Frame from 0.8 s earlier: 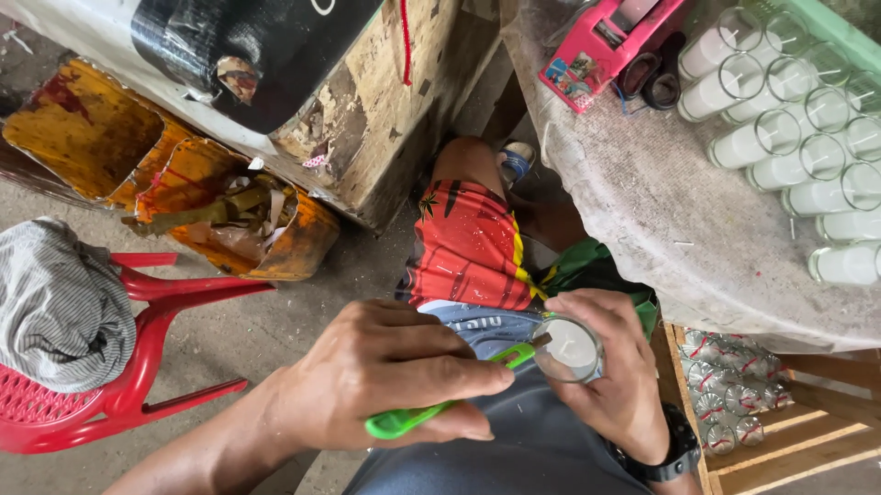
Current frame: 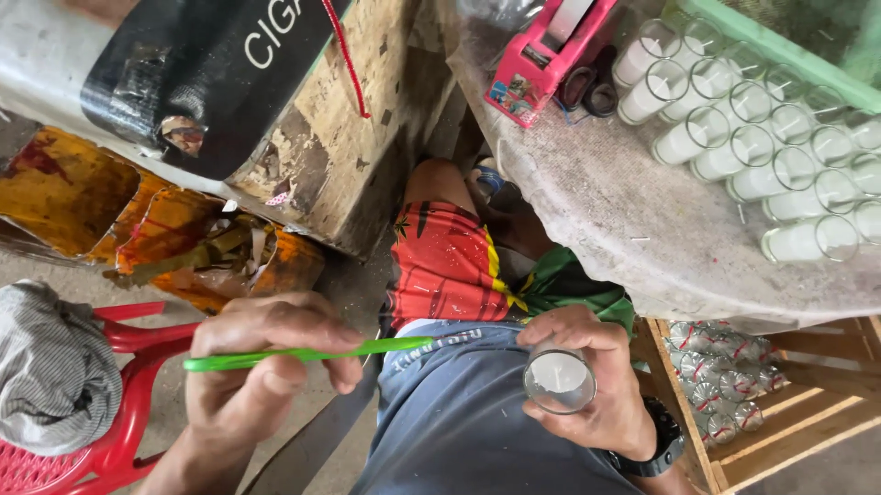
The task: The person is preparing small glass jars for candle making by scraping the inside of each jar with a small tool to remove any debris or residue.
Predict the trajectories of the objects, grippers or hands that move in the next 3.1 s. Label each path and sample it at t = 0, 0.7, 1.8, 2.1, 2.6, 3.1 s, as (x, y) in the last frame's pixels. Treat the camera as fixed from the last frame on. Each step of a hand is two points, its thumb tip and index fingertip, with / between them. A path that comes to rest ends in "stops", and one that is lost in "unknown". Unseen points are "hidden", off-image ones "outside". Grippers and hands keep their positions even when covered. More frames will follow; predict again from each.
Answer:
green utility knife: (310, 355) (358, 379) (345, 347) (326, 366) (364, 341) (395, 393)
small glass candle jar: (559, 380) (530, 351) (479, 326) (489, 341) (526, 333) (489, 374)
left hand: (290, 368)/(358, 341) (364, 401)/(387, 366) (325, 369)/(357, 362) (353, 382)/(373, 353) (380, 370)/(406, 338) (428, 391)/(413, 383)
right hand: (527, 408)/(565, 344) (494, 389)/(529, 317) (443, 351)/(479, 298) (458, 352)/(494, 308) (496, 374)/(513, 291) (486, 419)/(478, 341)

